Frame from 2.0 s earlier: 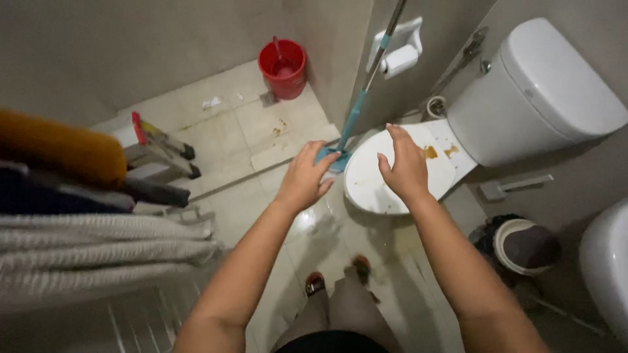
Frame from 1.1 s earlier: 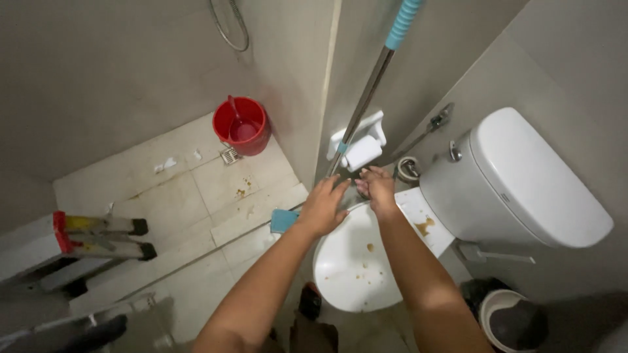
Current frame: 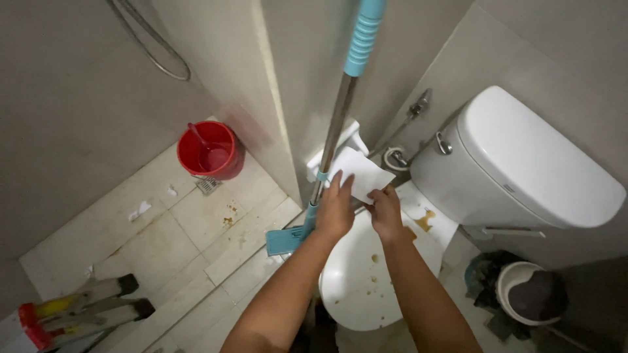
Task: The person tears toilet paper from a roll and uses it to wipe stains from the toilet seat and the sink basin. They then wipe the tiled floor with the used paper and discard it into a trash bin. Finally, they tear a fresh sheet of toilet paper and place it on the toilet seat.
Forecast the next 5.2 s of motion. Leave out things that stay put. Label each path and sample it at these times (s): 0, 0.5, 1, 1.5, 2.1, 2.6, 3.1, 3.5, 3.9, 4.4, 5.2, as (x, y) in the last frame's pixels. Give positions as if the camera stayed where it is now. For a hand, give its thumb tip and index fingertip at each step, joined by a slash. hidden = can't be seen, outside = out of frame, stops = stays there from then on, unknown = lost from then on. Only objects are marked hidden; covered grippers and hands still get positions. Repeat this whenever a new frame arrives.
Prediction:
white toilet paper roll: (345, 165) (344, 163) (347, 164) (345, 166) (348, 166) (339, 166) (343, 161) (341, 159) (340, 157) (342, 161) (320, 170)
torn length of white toilet paper: (371, 180) (385, 185) (394, 199) (384, 204) (370, 196) (363, 191) (366, 196) (364, 203) (362, 204) (378, 209) (405, 209)
left hand: (345, 204)/(351, 176) (366, 212)/(368, 179) (377, 213)/(388, 192) (343, 200)/(354, 168) (351, 199)/(350, 164) (353, 209)/(361, 183) (340, 192)/(345, 162) (339, 188)/(343, 161) (342, 188)/(343, 161) (342, 190)/(345, 164) (391, 188)/(405, 194)
right hand: (372, 191)/(374, 185) (391, 200)/(392, 185) (399, 194)/(393, 191) (389, 201)/(387, 192) (380, 197)/(397, 202) (366, 179)/(360, 178) (372, 187)/(372, 184) (375, 189)/(372, 188) (375, 191)/(373, 189) (392, 197)/(389, 195) (431, 198)/(430, 192)

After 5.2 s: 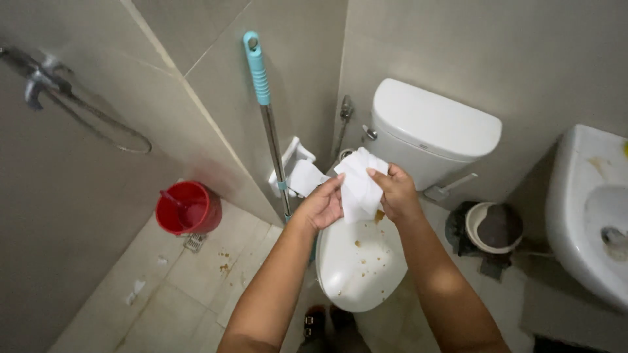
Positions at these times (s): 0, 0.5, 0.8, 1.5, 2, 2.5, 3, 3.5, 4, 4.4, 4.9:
torn length of white toilet paper: (360, 186) (352, 212) (363, 212) (509, 316) outside outside outside outside outside outside outside
left hand: (341, 176)/(356, 176) (347, 203)/(347, 193) (365, 211)/(356, 190) (508, 301)/(497, 272) outside outside outside outside outside outside outside
right hand: (372, 169)/(371, 166) (363, 200)/(376, 192) (376, 223)/(389, 212) (518, 315)/(525, 305) outside outside outside outside outside outside outside

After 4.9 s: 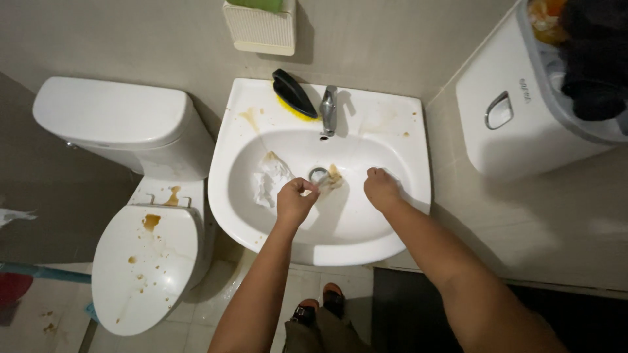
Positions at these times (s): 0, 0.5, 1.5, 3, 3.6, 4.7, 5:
torn length of white toilet paper: (381, 172) (384, 181) (330, 162) (320, 162) (313, 170) (325, 159) (323, 165)
left hand: (318, 193)/(312, 192) (282, 193)/(278, 193) (234, 201)/(231, 197) (240, 202)/(236, 199) (256, 198)/(254, 194) stops
right hand: (375, 188)/(375, 184) (378, 193)/(375, 193) (342, 166)/(340, 166) (329, 166)/(320, 162) (320, 172)/(315, 166) (332, 160)/(327, 157) (331, 166)/(326, 163)

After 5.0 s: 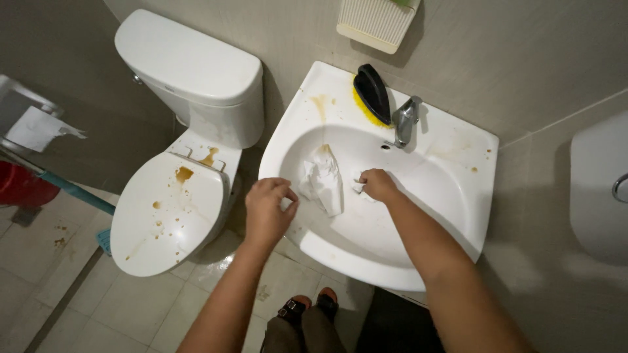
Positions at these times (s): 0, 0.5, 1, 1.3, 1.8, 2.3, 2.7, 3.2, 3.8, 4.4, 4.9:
torn length of white toilet paper: (358, 183) (343, 177) (364, 196) (352, 174) (336, 187) (332, 181) (347, 172) (335, 175) (334, 186) (337, 180) (328, 199)
left hand: (294, 202)/(291, 199) (289, 203)/(287, 199) (288, 201)/(283, 198) (286, 201)/(282, 198) (284, 202)/(278, 198) (282, 204)/(277, 199) (277, 211)/(273, 205) (281, 209)/(278, 206) (283, 210)/(280, 206) (282, 208)/(278, 203) (281, 209)/(276, 203)
right hand: (366, 187)/(362, 183) (349, 185)/(342, 179) (368, 198)/(367, 186) (353, 181)/(357, 170) (346, 198)/(334, 177) (347, 185)/(340, 180) (357, 169)/(352, 163) (340, 191)/(338, 178) (332, 189)/(338, 192) (342, 183)/(339, 178) (334, 207)/(330, 196)

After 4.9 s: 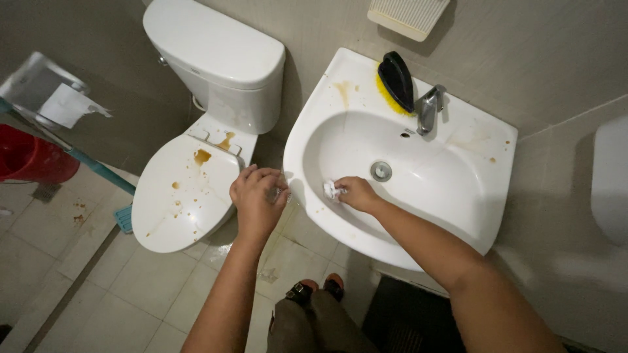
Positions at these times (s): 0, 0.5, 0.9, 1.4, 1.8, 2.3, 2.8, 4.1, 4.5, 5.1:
torn length of white toilet paper: (333, 190) (347, 207) (350, 181) (314, 206) (342, 234) (324, 233) (349, 206) (322, 106) (301, 103) (329, 125)
left hand: (286, 194)/(281, 187) (278, 194)/(273, 187) (267, 191)/(262, 188) (274, 192)/(271, 184) (276, 196)/(273, 186) (288, 199)/(285, 195) (281, 191)/(278, 188) (241, 185)/(239, 185) (236, 191)/(234, 189) (254, 191)/(250, 191)
right hand: (338, 199)/(335, 187) (354, 212)/(347, 206) (360, 187)/(350, 176) (319, 204)/(314, 203) (344, 232)/(339, 234) (332, 228)/(328, 228) (361, 211)/(351, 208) (327, 112)/(320, 102) (309, 110)/(310, 107) (328, 127)/(333, 126)

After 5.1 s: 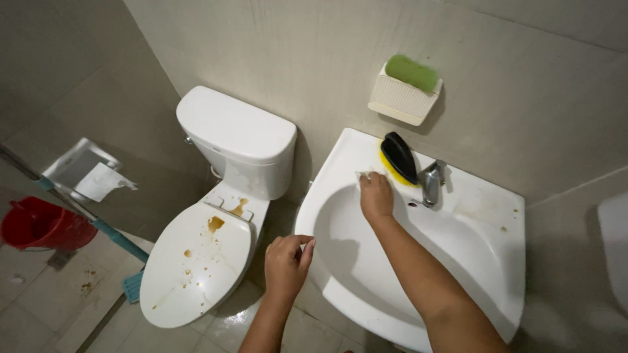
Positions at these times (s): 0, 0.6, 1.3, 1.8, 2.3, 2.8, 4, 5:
torn length of white toilet paper: (365, 176) (380, 190) (343, 195) (323, 174) (334, 170) (375, 211) (530, 225) (522, 211)
left hand: (313, 242)/(309, 242) (315, 238)/(311, 238) (315, 244)/(311, 243) (289, 250)/(284, 250) (294, 244)/(291, 244) (299, 240)/(296, 238) (449, 269)/(444, 267) (470, 278)/(467, 276)
right hand: (364, 178)/(368, 177) (378, 192)/(385, 186) (348, 200)/(347, 191) (325, 180)/(322, 173) (338, 174)/(334, 174) (360, 211)/(362, 206) (533, 237)/(527, 229) (531, 220)/(524, 213)

